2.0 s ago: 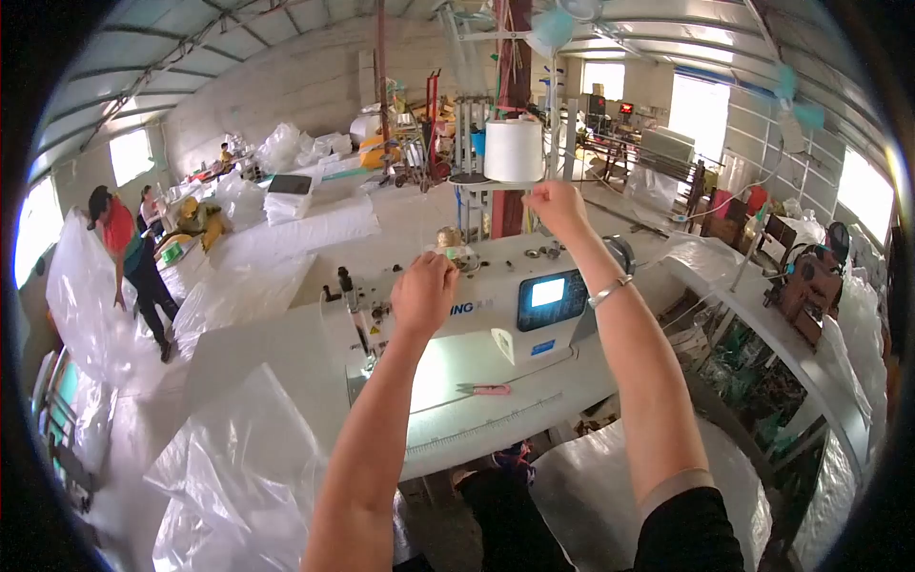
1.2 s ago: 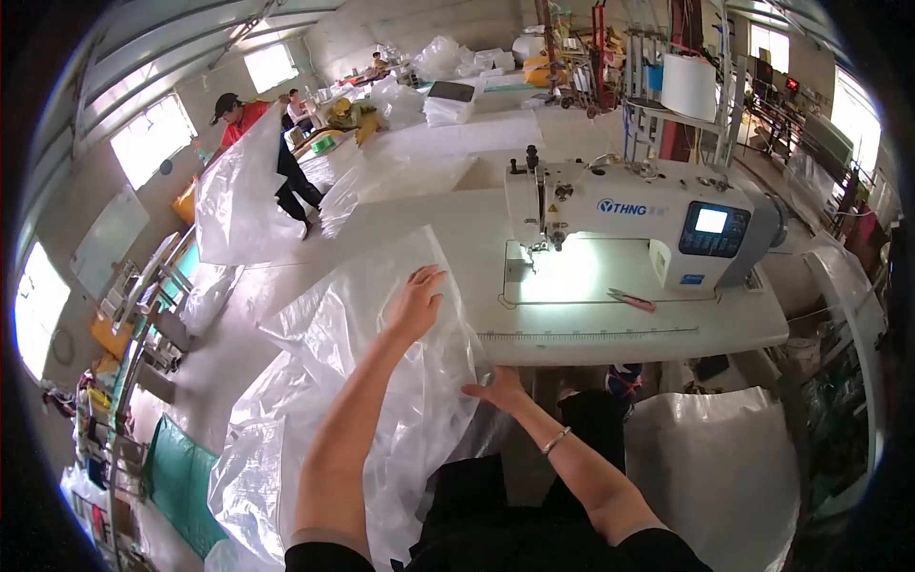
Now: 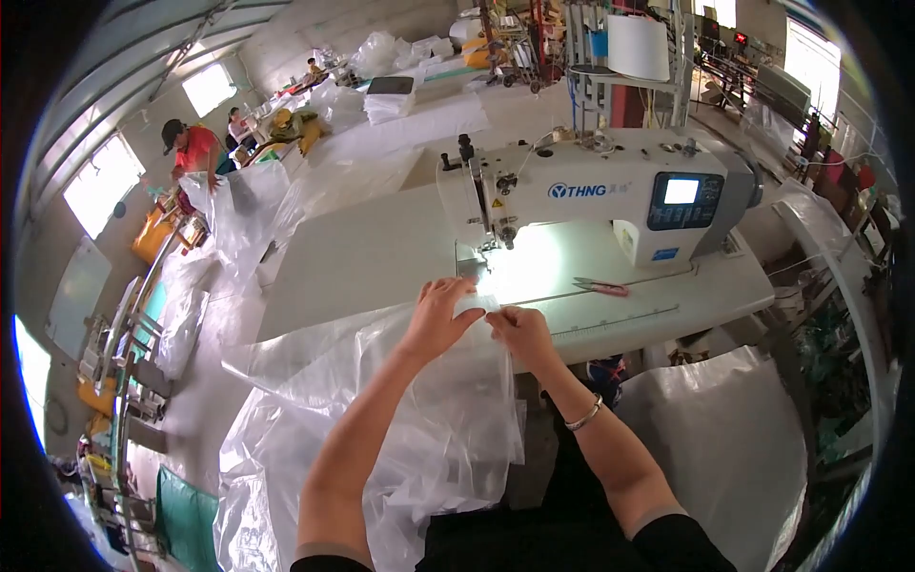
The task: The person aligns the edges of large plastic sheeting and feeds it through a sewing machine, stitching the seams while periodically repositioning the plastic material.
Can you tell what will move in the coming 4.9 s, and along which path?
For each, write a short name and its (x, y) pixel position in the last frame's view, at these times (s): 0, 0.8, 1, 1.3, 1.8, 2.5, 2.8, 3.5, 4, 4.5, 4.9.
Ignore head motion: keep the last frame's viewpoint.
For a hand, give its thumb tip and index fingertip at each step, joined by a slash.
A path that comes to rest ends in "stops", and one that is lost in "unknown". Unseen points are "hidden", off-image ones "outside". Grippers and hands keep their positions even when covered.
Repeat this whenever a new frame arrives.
large translucent plastic sheet: (372, 429) (386, 417) (387, 406) (388, 408) (390, 393) (388, 381) (382, 386) (387, 383) (393, 382) stops
left hand: (472, 299)/(468, 279) (493, 290)/(487, 294) (498, 288)/(492, 287) (496, 311)/(490, 303) (501, 309)/(496, 282) (495, 301)/(491, 276) (501, 298)/(495, 282) (499, 299)/(492, 287) (499, 306)/(494, 290) (496, 300)/(493, 283) (493, 293)/(494, 277)
right hand: (491, 317)/(493, 324) (505, 329)/(503, 310) (507, 337)/(506, 322) (508, 337)/(509, 335) (505, 281)/(502, 278) (505, 276)/(507, 277) (518, 243)/(518, 244) (515, 231)/(517, 242) (515, 230)/(515, 243) (522, 227)/(517, 246) (525, 226)/(517, 246)

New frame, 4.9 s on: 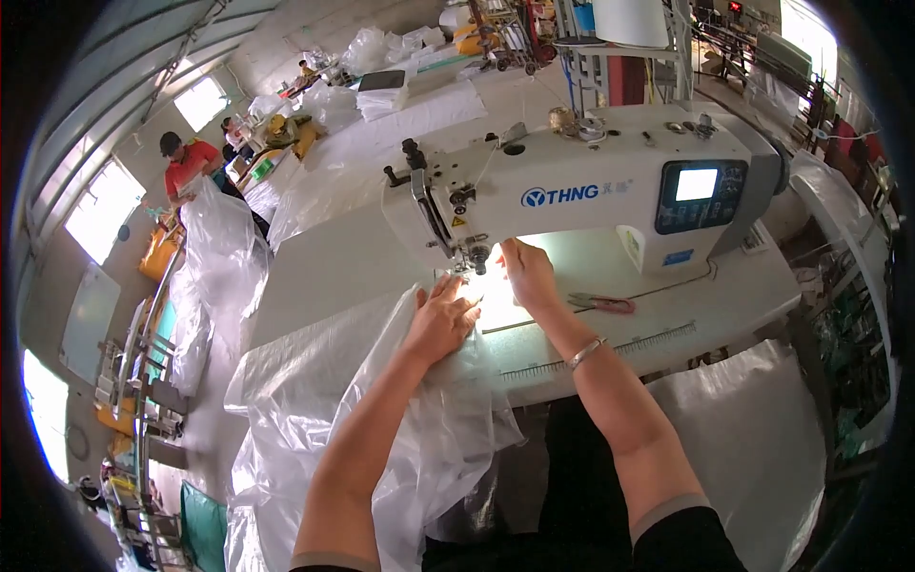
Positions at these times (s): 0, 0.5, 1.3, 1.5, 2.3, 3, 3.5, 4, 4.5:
large translucent plastic sheet: (365, 426) (375, 431) (352, 477) (350, 483) (353, 495) (338, 470) (331, 444) (346, 421) (342, 458)
left hand: (474, 316)/(476, 296) (376, 369)/(358, 341) (458, 523)/(448, 503) (443, 511)/(440, 503) (487, 529)/(483, 519) (490, 536)/(487, 530) (406, 517)/(383, 495) (354, 464)/(350, 468) (414, 512)/(380, 492)
right hand: (504, 238)/(500, 259) (471, 299)/(503, 316) (490, 499)/(485, 489) (485, 505)/(486, 497) (490, 544)/(497, 540) (475, 413)/(487, 392) (491, 409)/(490, 373) (479, 339)/(483, 332) (446, 467)/(453, 458)

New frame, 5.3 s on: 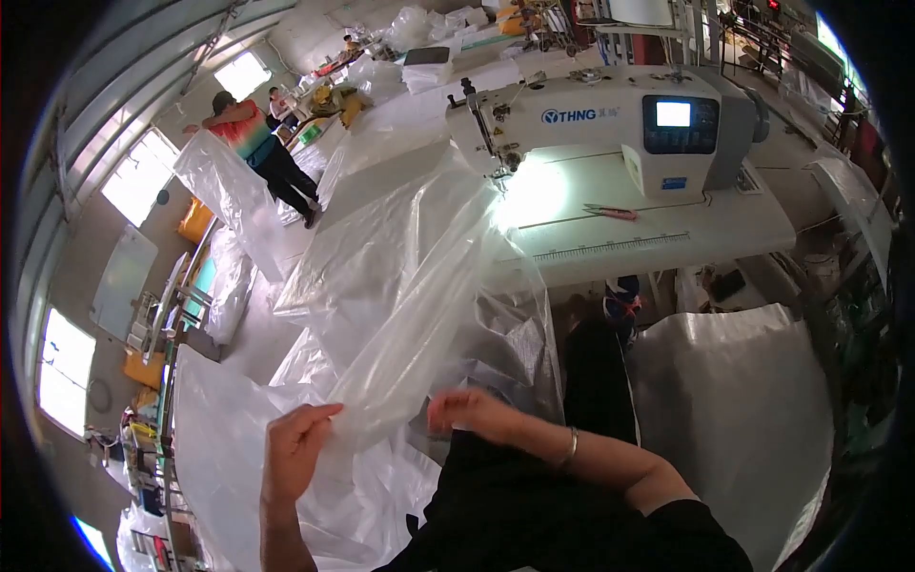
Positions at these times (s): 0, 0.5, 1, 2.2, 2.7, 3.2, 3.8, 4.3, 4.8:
large translucent plastic sheet: (365, 357) (373, 360) (377, 361) (397, 356) (399, 354) (380, 337) (382, 318) (384, 297) (380, 285)
left hand: (328, 427)/(338, 408) (322, 401)/(330, 389) (332, 416)/(343, 402) (511, 383)/(504, 378) (517, 406)/(518, 405) (505, 411)/(506, 400) (499, 409)/(504, 395) (496, 339)/(499, 334) (502, 281)/(503, 275)
right hand: (439, 419)/(432, 418) (471, 417)/(464, 421) (474, 376)/(487, 343) (553, 406)/(559, 402) (512, 441)/(521, 438) (445, 345)/(443, 326) (514, 262)/(520, 256) (512, 252)/(515, 247) (512, 236)/(514, 234)

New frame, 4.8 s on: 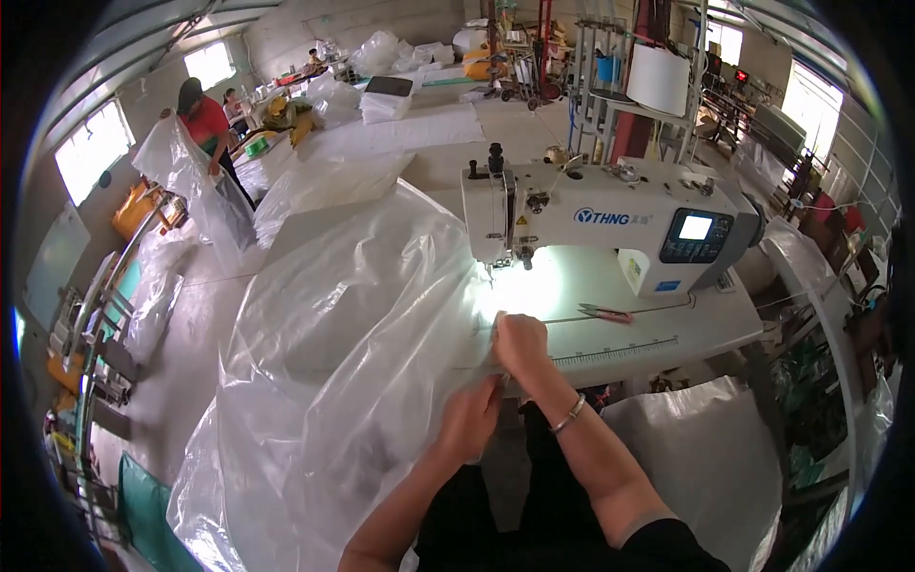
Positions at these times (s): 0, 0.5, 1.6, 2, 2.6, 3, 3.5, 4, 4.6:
large translucent plastic sheet: (346, 379) (351, 420) (377, 451) (386, 454) (383, 446) (378, 429) (365, 397) (355, 374) (354, 372)
left hand: (499, 391)/(498, 383) (461, 469)/(451, 447) (512, 474)/(511, 459) (520, 465)/(524, 454) (503, 445)/(507, 450) (520, 436)/(510, 440) (519, 441)/(508, 446) (502, 409)/(496, 408) (503, 369)/(496, 372)
right hand: (502, 332)/(503, 330) (502, 380)/(517, 356) (528, 449)/(532, 443) (525, 449)/(529, 443) (514, 456)/(517, 446) (499, 421)/(491, 408) (504, 337)/(511, 335) (501, 331)/(504, 332) (502, 324)/(502, 323)

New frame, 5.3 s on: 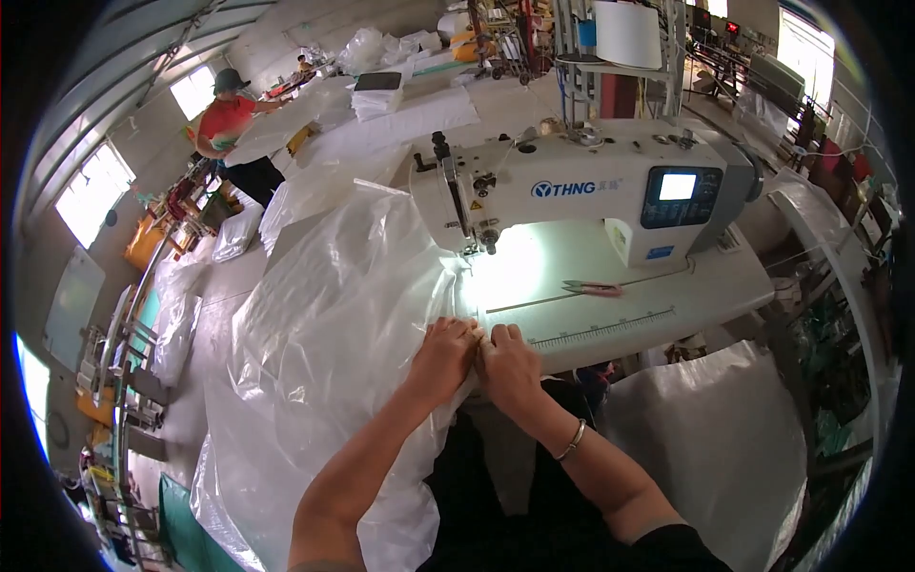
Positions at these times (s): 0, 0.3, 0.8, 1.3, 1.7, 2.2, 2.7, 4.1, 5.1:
large translucent plastic sheet: (340, 372) (337, 360) (334, 358) (336, 359) (343, 356) (352, 384) (349, 436) (295, 490) (294, 465)
left hand: (470, 349)/(479, 331) (468, 320)/(473, 305) (470, 291)/(470, 284) (464, 289)/(463, 280) (379, 237)/(385, 224) (325, 455)/(328, 443) (349, 506)/(351, 492) (307, 515)/(297, 498) (322, 417)/(298, 374)
right hand: (482, 354)/(487, 345) (479, 331)/(482, 322) (480, 296)/(482, 302) (489, 286)/(494, 284) (472, 292)/(487, 293) (498, 273)/(505, 273) (505, 326)/(518, 336) (369, 499)/(367, 472) (475, 500)/(474, 487)

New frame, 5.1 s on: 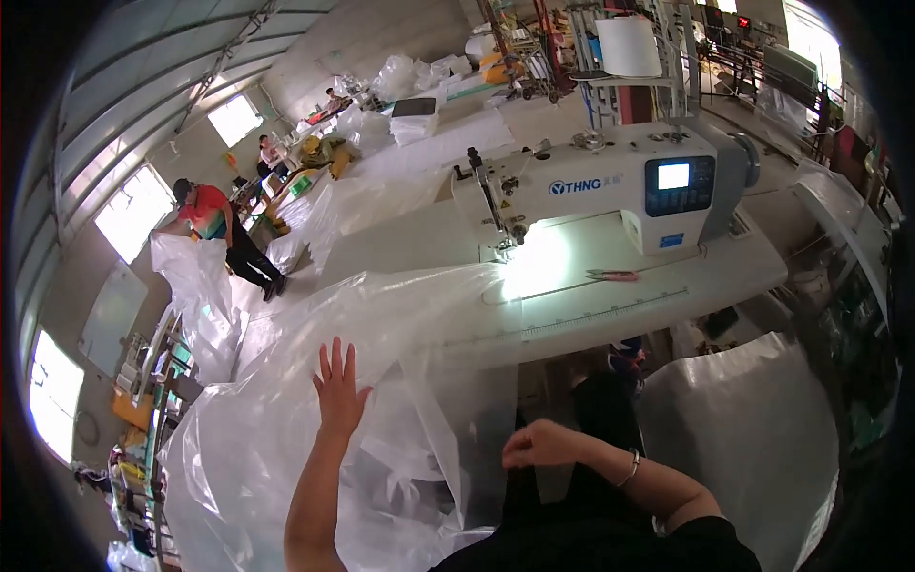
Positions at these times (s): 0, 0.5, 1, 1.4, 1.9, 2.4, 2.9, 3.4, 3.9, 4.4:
large translucent plastic sheet: (343, 429) (349, 420) (398, 414) (396, 421) (409, 407) (416, 388) (409, 387) stops
left hand: (372, 392)/(354, 351) (401, 437)/(407, 427) (513, 477)/(525, 443) (383, 413)/(373, 390) (522, 311)/(520, 290) (507, 276)/(505, 266) (506, 276)/(506, 269) (510, 280)/(510, 277) stops
right hand: (508, 465)/(507, 456) (500, 422)/(497, 433) (518, 414)/(512, 424) (518, 409)/(512, 422) (524, 412)/(524, 421) (535, 305)/(552, 302) (521, 280)/(530, 280) (520, 277)/(524, 280) (525, 277)/(530, 277) (515, 281)/(523, 282)

